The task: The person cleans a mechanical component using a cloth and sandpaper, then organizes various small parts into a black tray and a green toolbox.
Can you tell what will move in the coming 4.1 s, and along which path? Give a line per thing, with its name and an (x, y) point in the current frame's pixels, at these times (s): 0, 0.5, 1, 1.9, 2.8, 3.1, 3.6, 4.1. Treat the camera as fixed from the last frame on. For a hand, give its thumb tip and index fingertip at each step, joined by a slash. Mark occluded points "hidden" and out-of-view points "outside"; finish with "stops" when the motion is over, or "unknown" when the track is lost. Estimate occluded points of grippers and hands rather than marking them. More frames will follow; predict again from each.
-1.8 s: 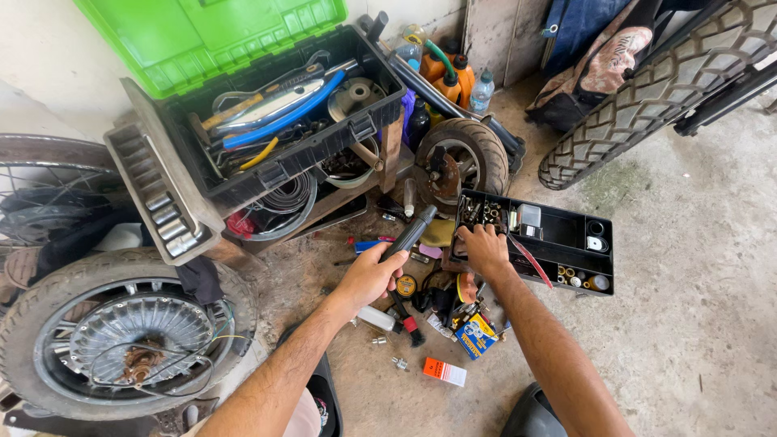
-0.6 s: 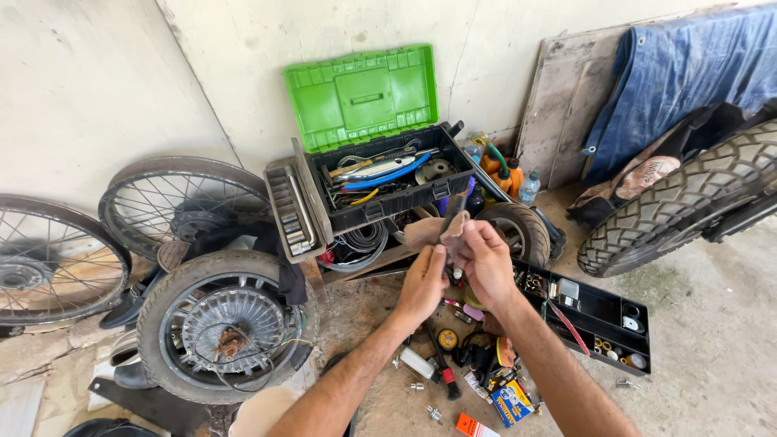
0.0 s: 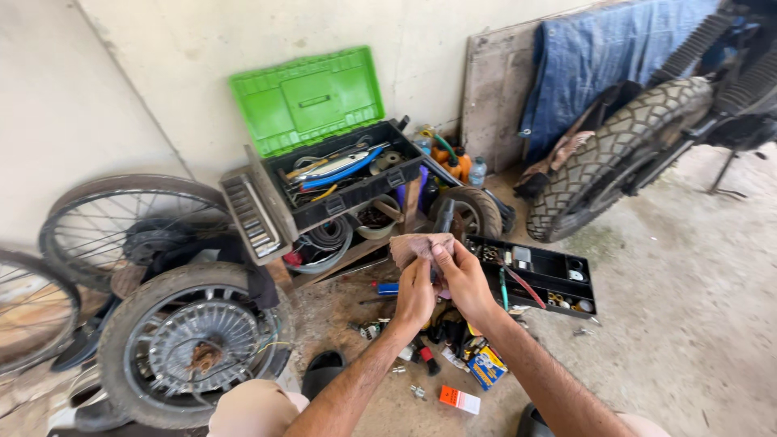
black rotary tool with brass tip: (439, 237) (471, 260) (511, 264) (585, 302) (642, 340) (621, 336) (583, 317) (557, 294)
pinkish-brown cloth: (420, 249) (488, 292) (534, 302) (602, 324) (650, 370) (625, 356) (596, 327) (570, 294)
left hand: (425, 252)/(443, 266) (479, 258)/(473, 267) (508, 255)/(504, 262) (601, 308)/(586, 306) (643, 348)/(631, 329) (630, 340)/(607, 337) (593, 317)/(566, 337) (552, 291)/(527, 312)
right hand: (438, 249)/(428, 251) (489, 286)/(486, 265) (537, 294)/(532, 283) (602, 343)/(604, 317) (652, 381)/(648, 362) (623, 351)/(627, 342) (587, 312)/(595, 304) (563, 286)/(569, 274)

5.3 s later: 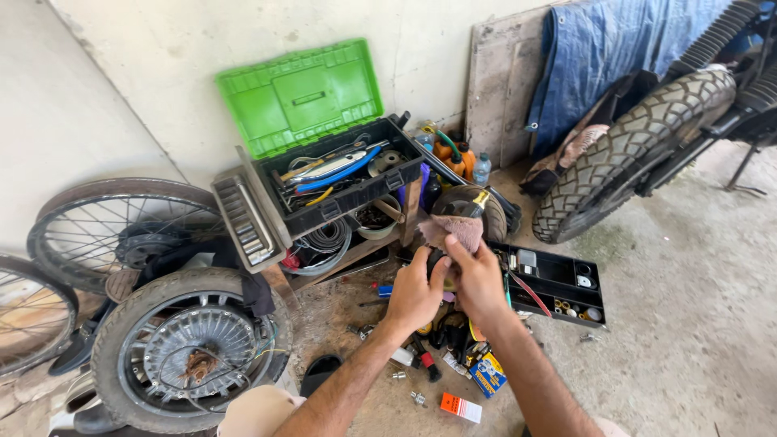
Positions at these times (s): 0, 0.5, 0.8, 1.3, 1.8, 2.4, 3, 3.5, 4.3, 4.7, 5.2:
black rotary tool with brass tip: (452, 235) (421, 249) (408, 239) (402, 240) (406, 241) (397, 268) (392, 270) (390, 268) (387, 277) (381, 254) (392, 249)
pinkish-brown cloth: (452, 233) (443, 219) (406, 242) (401, 246) (404, 250) (415, 246) (414, 249) (390, 258) (397, 255) (409, 270) (465, 255)
left hand: (449, 259)/(439, 255) (421, 272)/(407, 269) (408, 268)/(394, 264) (399, 269)/(390, 257) (403, 276)/(391, 262) (397, 287)/(381, 282) (388, 288)/(380, 274) (377, 292)/(375, 276) (385, 290)/(378, 268) (374, 271)/(368, 255) (385, 260)/(376, 247)
right hand: (454, 235)/(446, 230) (446, 222)/(428, 225) (408, 247)/(404, 239) (405, 252)/(401, 241) (406, 257)/(403, 245) (410, 243)/(401, 242) (411, 246)/(399, 253) (384, 263)/(373, 256) (395, 253)/(384, 261) (404, 266)/(395, 258) (461, 263)/(468, 245)

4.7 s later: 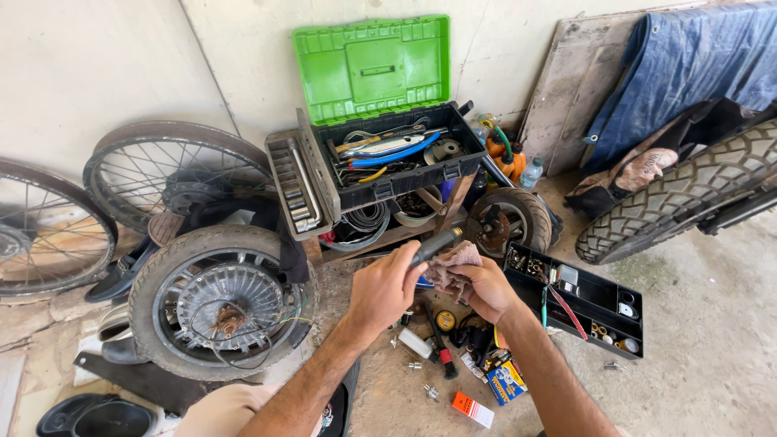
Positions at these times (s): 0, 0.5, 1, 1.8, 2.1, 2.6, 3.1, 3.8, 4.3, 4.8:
black rotary tool with brass tip: (433, 246) (445, 242) (465, 251) (430, 196) (406, 178) (391, 163) (397, 166) stops
pinkish-brown cloth: (454, 267) (507, 260) (514, 280) (503, 282) stops
left hand: (424, 262)/(420, 245) (436, 252)/(427, 238) (458, 259)/(449, 247) (421, 204)/(417, 196) (396, 186)/(388, 176) (364, 177)/(359, 167) (380, 185)/(375, 176) (371, 186)/(368, 185) (372, 191)/(369, 197) (370, 182)/(371, 185)
right hand: (452, 262)/(441, 252) (502, 268)/(511, 251) (518, 289)/(531, 271) (454, 213)/(449, 185) (433, 188)/(426, 167) (424, 168)/(412, 151) (421, 170)/(411, 157) (426, 170)/(418, 159) (432, 167)/(422, 156) (424, 174)/(416, 163)

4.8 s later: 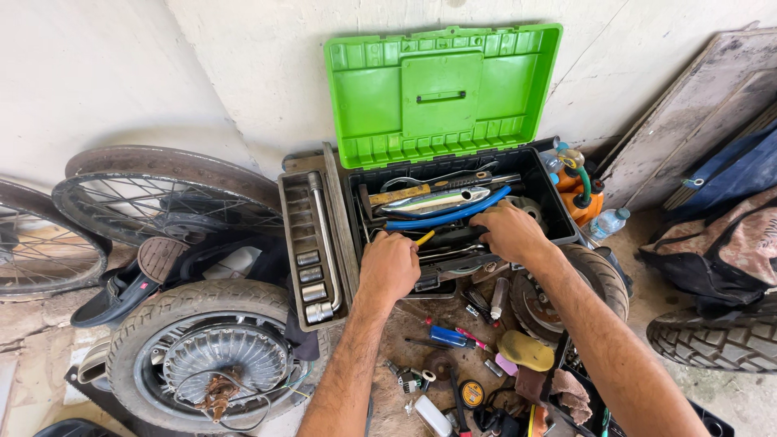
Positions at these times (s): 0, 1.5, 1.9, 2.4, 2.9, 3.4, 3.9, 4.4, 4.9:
left hand: (411, 253)/(411, 254) (415, 254)/(404, 261) (415, 251)/(414, 245) (417, 251)/(413, 249) (427, 252)/(421, 245) (456, 275)/(452, 271) (518, 342)/(516, 336) (558, 430)/(564, 414) (561, 423)/(581, 394)
right hand: (484, 243)/(473, 225) (474, 243)/(464, 224) (472, 242)/(463, 226) (472, 247)/(462, 221) (482, 245)/(479, 221) (504, 264)/(504, 247) (587, 330)/(585, 313) (621, 410)/(633, 401) (602, 415)/(632, 412)

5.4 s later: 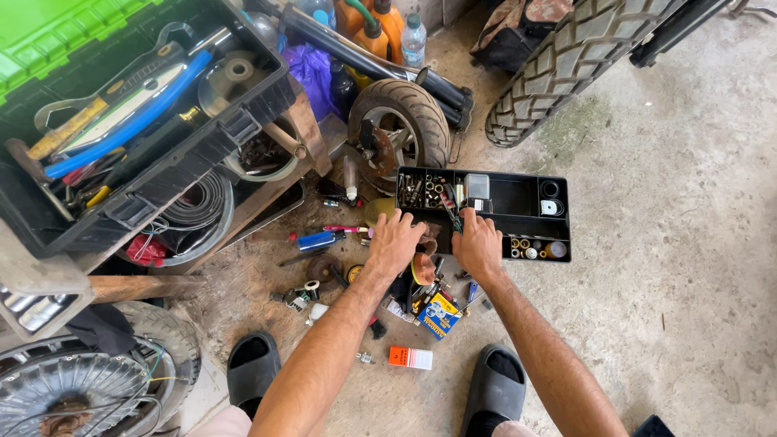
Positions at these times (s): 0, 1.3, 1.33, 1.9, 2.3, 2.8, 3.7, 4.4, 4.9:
pinkish-brown cloth: (424, 239) (371, 288) (371, 289) (372, 298) (364, 293) stops
black compartment tray of small parts: (483, 215) (483, 215) (483, 215) (483, 215) (483, 215) (476, 215) (480, 218) (477, 221) (453, 228)
pliers with red and teal handles: (453, 215) (386, 270) (386, 270) (390, 288) stops
left hand: (413, 233)/(419, 227) (365, 284)/(358, 276) (365, 284)/(358, 275) (372, 276)/(362, 259) (399, 243)/(396, 223) (417, 216)/(424, 207) (419, 213)/(426, 207) (416, 214)/(423, 214) (384, 224)/(391, 224)
right hand: (457, 237)/(465, 215) (397, 286)/(394, 267) (398, 285)/(395, 265) (402, 286)/(402, 275) (427, 295)/(423, 285) (514, 225)/(514, 214) (518, 224)/(517, 220) (522, 232)/(513, 221) (504, 235)/(497, 223)

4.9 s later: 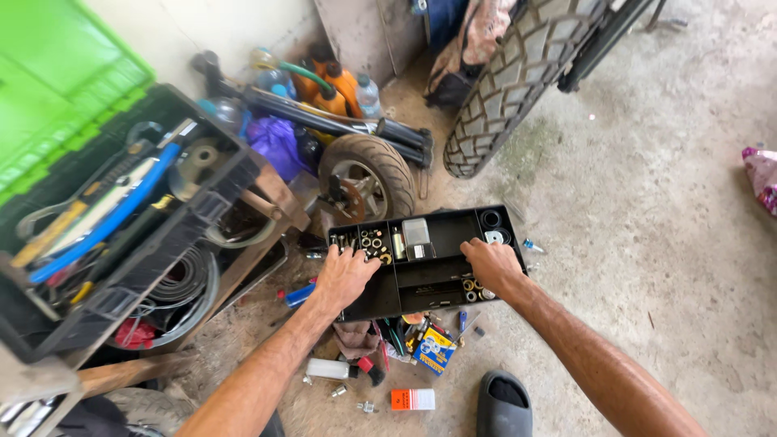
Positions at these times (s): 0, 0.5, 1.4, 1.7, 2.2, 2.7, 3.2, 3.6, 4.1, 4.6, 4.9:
black compartment tray of small parts: (427, 263) (358, 263) (110, 228) (96, 216) (100, 213) (95, 218) (56, 221) stops
left hand: (363, 270)/(369, 268) (273, 284)/(288, 274) (50, 280)/(65, 258) (42, 274)/(56, 249) (56, 271)/(70, 247) (60, 272)/(71, 244) (73, 261)/(42, 239) (108, 268)/(63, 236) (108, 267)/(57, 235) (134, 274)/(60, 235) (133, 272)/(61, 233)
right hand: (477, 263)/(469, 252) (439, 249)/(418, 230) (223, 160)/(200, 156) (199, 154)/(178, 149) (198, 153)/(174, 148) (200, 157)/(180, 153) (124, 203)/(123, 172) (102, 257)/(102, 204) (109, 248)/(111, 210) (115, 248)/(119, 207) (118, 255)/(118, 208)

